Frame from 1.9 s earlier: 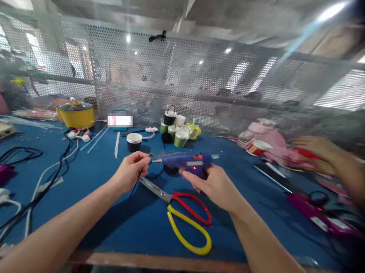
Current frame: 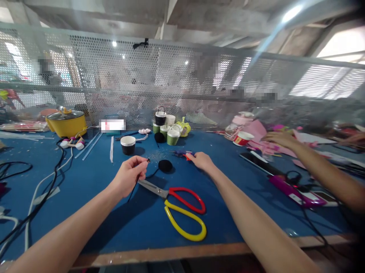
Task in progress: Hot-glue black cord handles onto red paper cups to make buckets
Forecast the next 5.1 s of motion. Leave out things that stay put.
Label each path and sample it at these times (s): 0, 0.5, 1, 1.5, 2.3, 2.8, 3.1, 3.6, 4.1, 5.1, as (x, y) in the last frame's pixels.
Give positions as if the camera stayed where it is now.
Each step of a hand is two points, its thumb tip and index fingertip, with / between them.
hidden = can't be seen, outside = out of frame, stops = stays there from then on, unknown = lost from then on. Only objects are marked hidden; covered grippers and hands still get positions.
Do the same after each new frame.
short black cord: (137, 182) (145, 181) (147, 177) (145, 179) (160, 166) (145, 186) (142, 185) (158, 172) (155, 164) (156, 167)
left hand: (152, 161)/(146, 164) (163, 160)/(157, 162) (162, 161)/(156, 164) (161, 161)/(156, 164) (163, 169)/(158, 169) (167, 172)/(159, 173) (165, 171)/(159, 172) (164, 174)/(159, 176) (159, 164)/(156, 166) (160, 168)/(155, 172)
right hand: (187, 154)/(190, 156) (165, 145)/(157, 156) (166, 149)/(154, 162) (163, 154)/(155, 156) (162, 164)/(161, 165) (161, 167)/(164, 170) (165, 158)/(164, 165) (161, 167)/(166, 174) (162, 156)/(155, 163) (160, 161)/(158, 165)

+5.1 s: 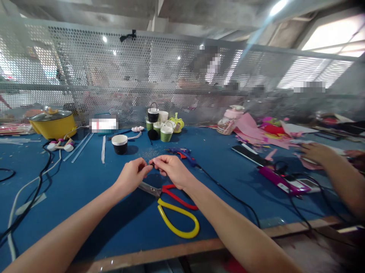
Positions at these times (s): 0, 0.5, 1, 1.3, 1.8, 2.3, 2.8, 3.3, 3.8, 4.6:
short black cord: (148, 165) (146, 160) (142, 158) (142, 158) (143, 159) (141, 159) (142, 182) (143, 156) (140, 154) (135, 154)
left hand: (151, 166)/(147, 171) (148, 161)/(146, 166) (143, 158)/(145, 163) (143, 158)/(144, 164) (143, 158)/(141, 165) (143, 159)/(140, 163) (156, 160)/(152, 169) (144, 157)/(144, 162) (140, 154)/(142, 159) (137, 153)/(137, 158)
right hand: (151, 160)/(150, 163) (156, 151)/(149, 158) (156, 150)/(147, 156) (158, 150)/(147, 155) (156, 151)/(145, 156) (153, 153)/(142, 153) (153, 156)/(152, 159) (159, 147)/(144, 152) (159, 148)/(142, 150) (153, 152)/(138, 155)

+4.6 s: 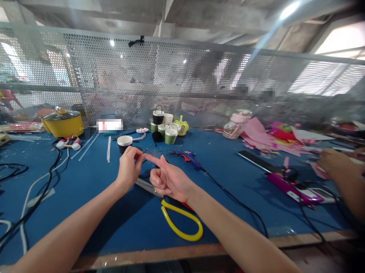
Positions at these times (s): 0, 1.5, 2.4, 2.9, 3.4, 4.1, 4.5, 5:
short black cord: (141, 155) (154, 167) (184, 145) (173, 153) (150, 165) (153, 169) (152, 170) (149, 168)
black pom-pom with cord: hidden (158, 165) (162, 156) (162, 136) (139, 135) stops
left hand: (142, 154)/(142, 159) (153, 168)/(155, 170) (162, 161)/(162, 152) (161, 137)/(162, 143) (156, 164)/(155, 172) (153, 173)/(154, 174) (154, 172)/(153, 177) (153, 171)/(151, 175)
right hand: (159, 154)/(143, 156) (158, 161)/(163, 173) (203, 130)/(203, 138) (188, 139)/(187, 144) (161, 158)/(164, 161) (158, 165)/(161, 171) (157, 166)/(157, 173) (160, 160)/(162, 167)

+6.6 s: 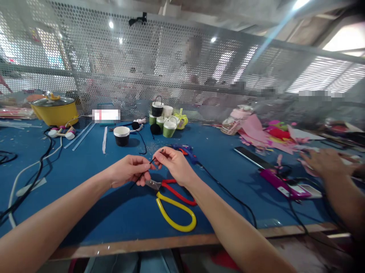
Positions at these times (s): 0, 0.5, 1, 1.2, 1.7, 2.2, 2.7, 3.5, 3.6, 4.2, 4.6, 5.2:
short black cord: (147, 168) (150, 165) (156, 159) (159, 155) (159, 155) (161, 153) (161, 155) (160, 153) (160, 153) (149, 165) (152, 167) (153, 164)
left hand: (156, 165)/(152, 170) (154, 165)/(153, 171) (156, 171)/(150, 172) (155, 170)/(148, 173) (157, 169)/(148, 175) (154, 173)/(148, 173) (153, 174)/(147, 174) (152, 179)/(163, 181) (152, 178)/(163, 181) (145, 148)/(145, 153) (147, 152)/(146, 160) (144, 149)/(143, 155)
right hand: (153, 154)/(154, 159) (151, 156)/(154, 160) (154, 152)/(156, 157) (151, 156)/(153, 159) (151, 157)/(154, 161) (155, 152)/(157, 157) (158, 149)/(159, 152) (156, 151)/(156, 152) (154, 153)/(153, 151) (157, 152)/(151, 157) (164, 147)/(160, 155) (165, 146)/(161, 152)

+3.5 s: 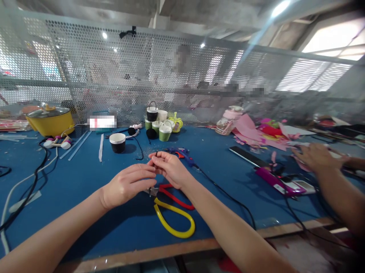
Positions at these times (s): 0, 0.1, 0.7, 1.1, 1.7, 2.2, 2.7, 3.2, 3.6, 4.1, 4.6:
short black cord: (155, 159) (155, 159) (144, 171) (147, 173) (149, 170) (150, 172) (150, 172) (149, 172) (148, 170) (147, 170) (148, 166)
left hand: (148, 185)/(159, 186) (148, 184)/(159, 186) (139, 154)/(141, 159) (142, 158)/(141, 166) (138, 156)/(138, 161) (139, 159)/(139, 165) (139, 159)/(139, 165) (138, 156)/(138, 162) (137, 155)/(138, 163) (137, 155)/(137, 162) (139, 159)/(140, 161)
right hand: (151, 157)/(151, 157) (149, 158)/(149, 157) (151, 157)/(147, 162) (158, 153)/(155, 160) (159, 151)/(156, 158) (159, 152)/(155, 157) (159, 151)/(157, 160) (157, 154)/(158, 165) (157, 153)/(158, 163) (156, 154)/(155, 161) (150, 161)/(151, 166)

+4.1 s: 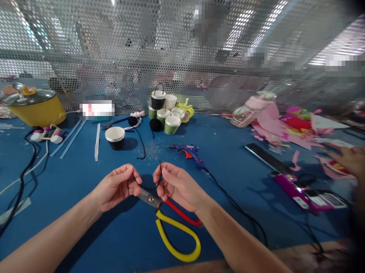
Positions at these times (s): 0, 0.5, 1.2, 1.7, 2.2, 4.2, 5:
short black cord: (148, 189) (149, 182) (148, 183) (142, 167) (134, 164) (135, 172) (131, 155)
left hand: (136, 169)/(135, 176) (139, 172)/(139, 173) (140, 173)/(140, 174) (131, 162)/(129, 162) (124, 156)/(123, 156) (127, 158)/(127, 160) (133, 146)/(138, 147)
right hand: (160, 169)/(159, 175) (152, 177)/(154, 181) (149, 180)/(153, 183) (157, 167)/(156, 173) (155, 170)/(152, 173) unknown

